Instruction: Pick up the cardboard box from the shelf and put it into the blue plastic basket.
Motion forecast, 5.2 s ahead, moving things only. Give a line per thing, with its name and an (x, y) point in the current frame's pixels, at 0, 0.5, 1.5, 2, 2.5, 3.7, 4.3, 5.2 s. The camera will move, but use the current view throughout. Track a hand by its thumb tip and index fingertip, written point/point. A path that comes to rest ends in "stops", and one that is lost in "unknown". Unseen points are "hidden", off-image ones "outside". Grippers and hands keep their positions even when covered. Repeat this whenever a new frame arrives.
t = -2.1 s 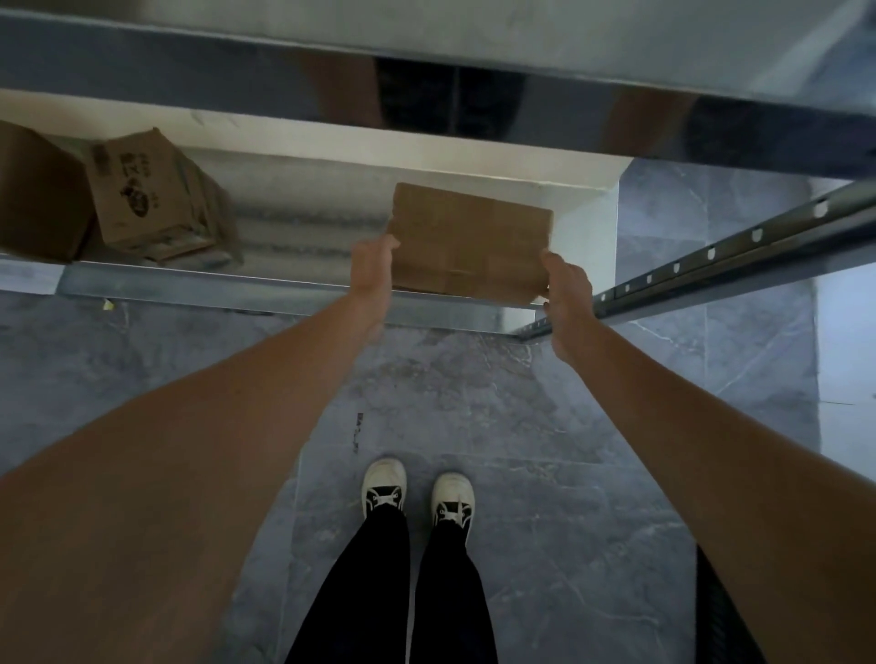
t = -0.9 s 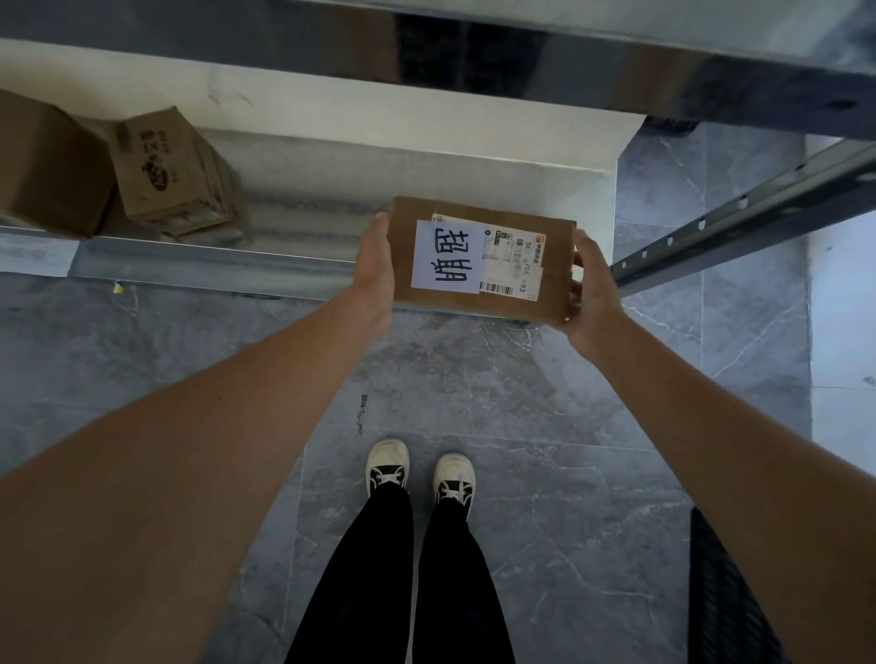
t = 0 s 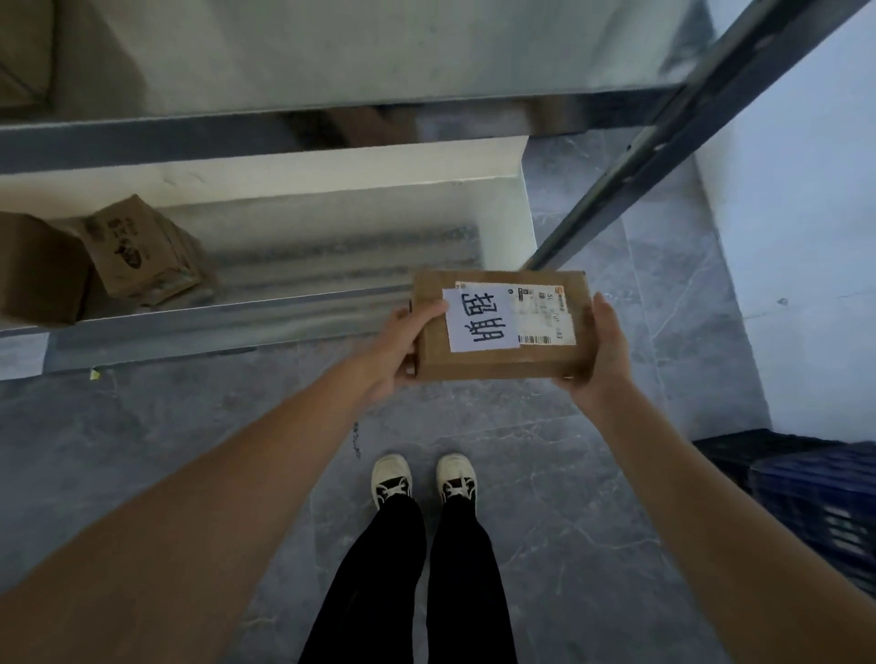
flat cardboard box with white handwritten note: (502, 324) (539, 355) outside outside outside outside outside outside
left hand: (449, 305)/(442, 317) (455, 389)/(471, 400) outside outside outside outside outside outside
right hand: (583, 297)/(567, 313) (560, 341)/(559, 355) outside outside outside outside outside outside

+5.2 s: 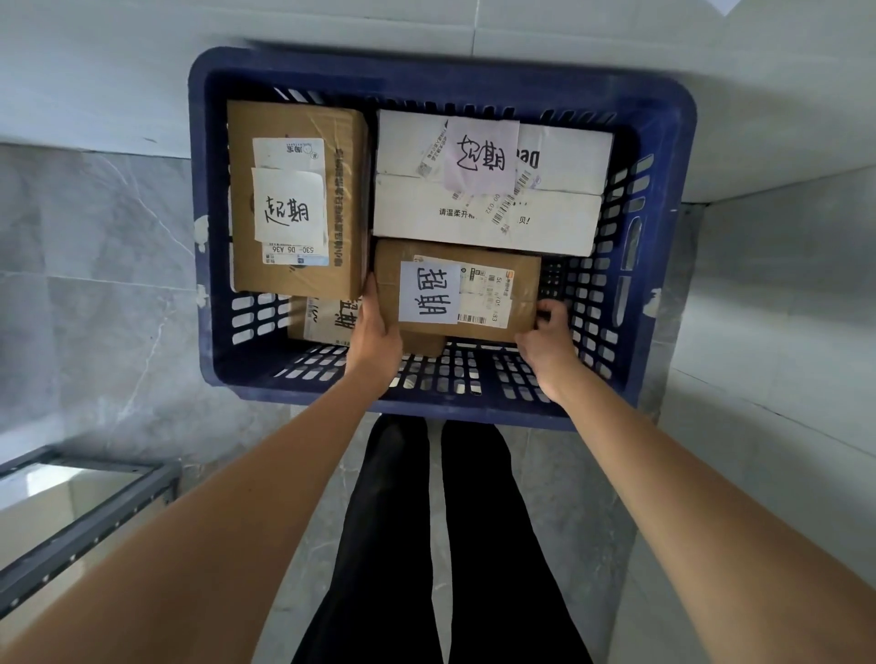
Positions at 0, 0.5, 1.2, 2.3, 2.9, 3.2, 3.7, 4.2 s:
flat cardboard box with white handwritten note: (456, 290) (458, 290) (464, 302) (470, 162) (463, 158) stops
left hand: (386, 332)/(368, 270) (384, 335)/(368, 287) (382, 326)/(382, 302) (352, 174)/(358, 153) (336, 203)/(320, 166) (338, 278)/(285, 158) outside outside
right hand: (521, 346)/(529, 310) (500, 335)/(531, 306) (523, 321)/(539, 317) (561, 184)/(568, 197) (584, 194)/(628, 178) (456, 213)/(520, 142) (112, 598)/(143, 382) outside

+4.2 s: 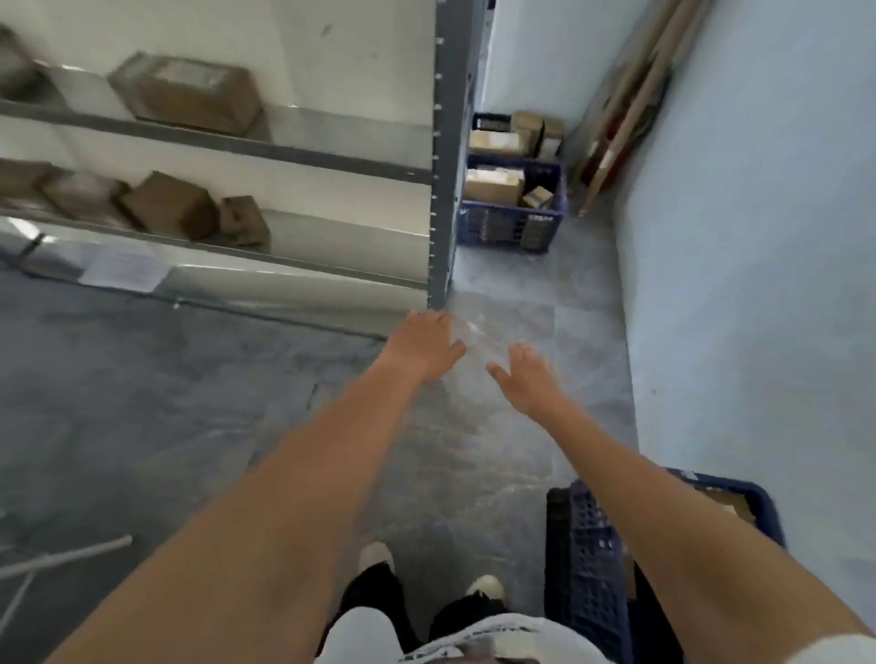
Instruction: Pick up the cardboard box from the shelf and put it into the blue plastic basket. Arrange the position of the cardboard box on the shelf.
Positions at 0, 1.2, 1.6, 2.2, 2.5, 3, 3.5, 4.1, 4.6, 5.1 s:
left hand: (460, 340)/(447, 325) (141, 211)/(143, 219) (151, 198)/(152, 205) (195, 221)/(202, 233) (215, 217)/(223, 228) (226, 228)/(235, 236) (226, 217)/(239, 219) (231, 220)/(236, 224) (232, 220)/(238, 232) (222, 215)/(229, 219)
right hand: (490, 365)/(514, 350) (224, 210)/(249, 204) (216, 204)/(236, 205) (231, 216)/(247, 220) (246, 216)/(266, 221) (247, 221)/(253, 225) (253, 219)/(260, 224) (241, 211)/(253, 223) (249, 222)/(249, 219) (242, 211)/(253, 226)

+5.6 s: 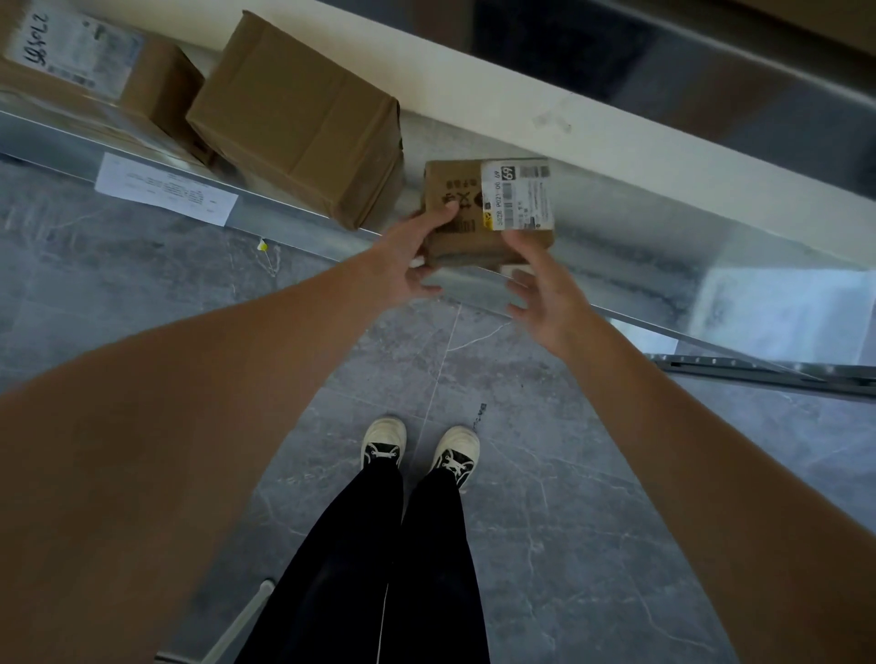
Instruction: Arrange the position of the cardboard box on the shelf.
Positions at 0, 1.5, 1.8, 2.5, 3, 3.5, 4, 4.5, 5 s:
small cardboard box with printed logo: (487, 211) (513, 206) stops
large cardboard box with white shipping label: (296, 120) (296, 120) (296, 120) (301, 121) (313, 166) (300, 195) (321, 191) (344, 171) (364, 177)
left hand: (461, 214)/(450, 225) (483, 207)/(497, 226) (479, 221)/(495, 223) (228, 89)/(218, 93) (186, 76)/(220, 116) (177, 95)/(191, 127) (180, 80)/(219, 129) (219, 91)/(257, 127) (73, 28)/(94, 51)
right hand: (498, 233)/(514, 246) (547, 208)/(500, 224) (542, 214)/(534, 230) (325, 140)/(346, 170) (379, 169)/(374, 183) (396, 157)/(374, 183) (393, 165)/(382, 185) (367, 141)/(362, 151) (289, 117)/(340, 112)

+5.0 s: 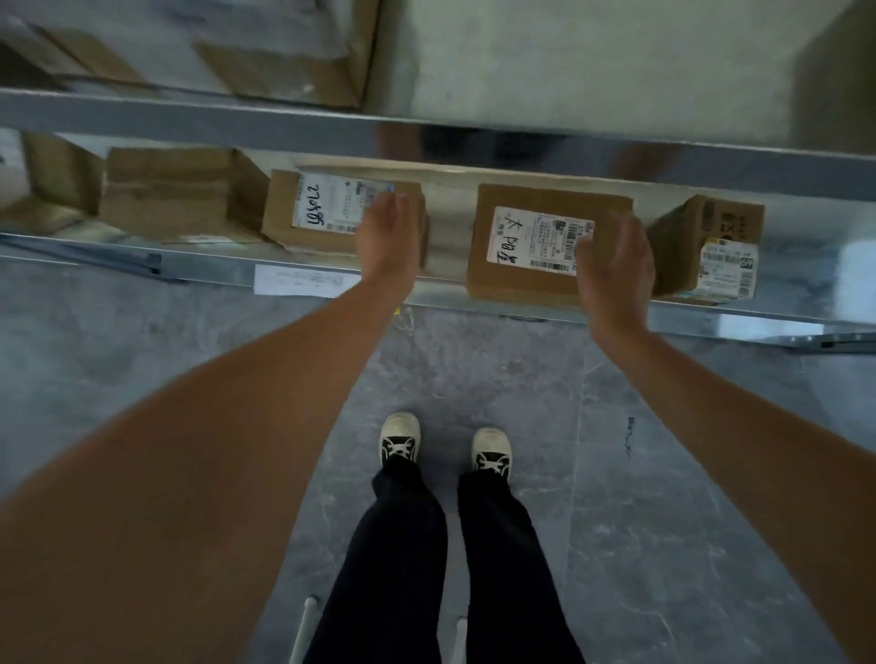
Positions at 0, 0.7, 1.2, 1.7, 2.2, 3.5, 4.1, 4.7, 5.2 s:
cardboard box marked 270585: (342, 215) (364, 221) (377, 237) (410, 225) stops
taped cardboard box marked 7786: (182, 194) (182, 194) (182, 194) (182, 194) (182, 194) (174, 228) (163, 208) (141, 200) (141, 200)
left hand: (398, 203)/(417, 217) (269, 228)/(278, 215) (279, 247)/(286, 235) (206, 245)/(216, 248) (67, 224)/(86, 230) (63, 202)/(104, 205) (84, 188)/(76, 198) outside outside/(3, 196)
right hand: (584, 234)/(605, 215) (406, 218)/(411, 223) (414, 236)/(407, 236) (342, 202)/(383, 191) (172, 186)/(223, 193) (215, 194)/(227, 218) (214, 183)/(219, 202) (55, 169)/(94, 154) outside/(21, 150)

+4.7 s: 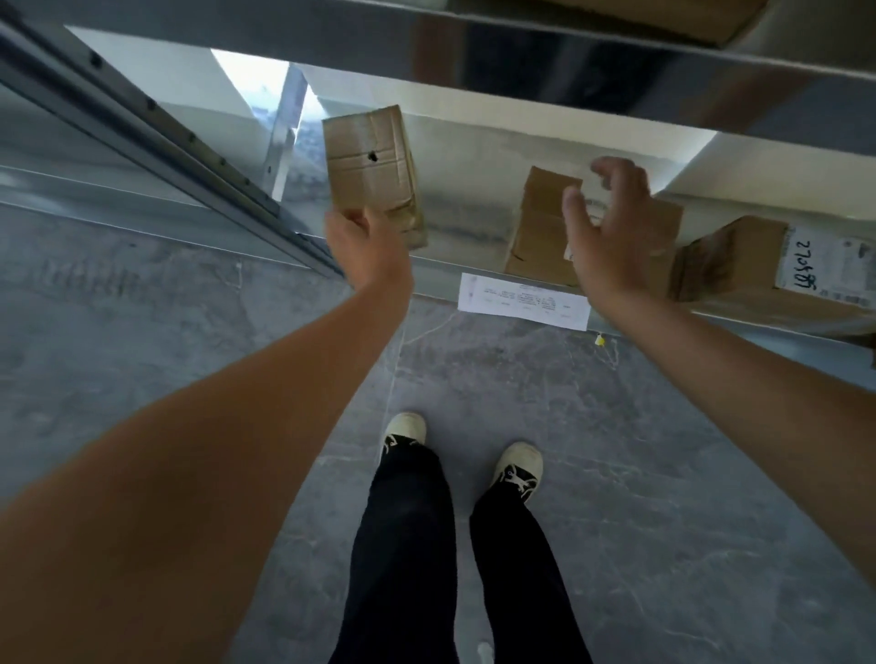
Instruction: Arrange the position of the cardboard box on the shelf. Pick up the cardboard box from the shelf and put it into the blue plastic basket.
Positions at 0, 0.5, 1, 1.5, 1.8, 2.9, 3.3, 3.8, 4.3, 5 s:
small taped cardboard box with pink note: (374, 175) (381, 170) (421, 199) (413, 193) (420, 209) (412, 231) (392, 253) (387, 289) (869, 502) hidden
left hand: (365, 216)/(371, 217) (323, 184)/(347, 200) (344, 196)/(382, 207) (371, 204)/(389, 221) (374, 216)/(376, 208) (358, 235)/(368, 215) (312, 247)/(324, 248) (162, 250)/(233, 233) unknown
right hand: (568, 192)/(584, 175) (373, 179)/(402, 152) (364, 245)/(453, 200) (418, 216)/(415, 221) (451, 223)/(454, 195) (419, 226)/(446, 211) (431, 227)/(416, 246) (509, 310)/(468, 296) unknown

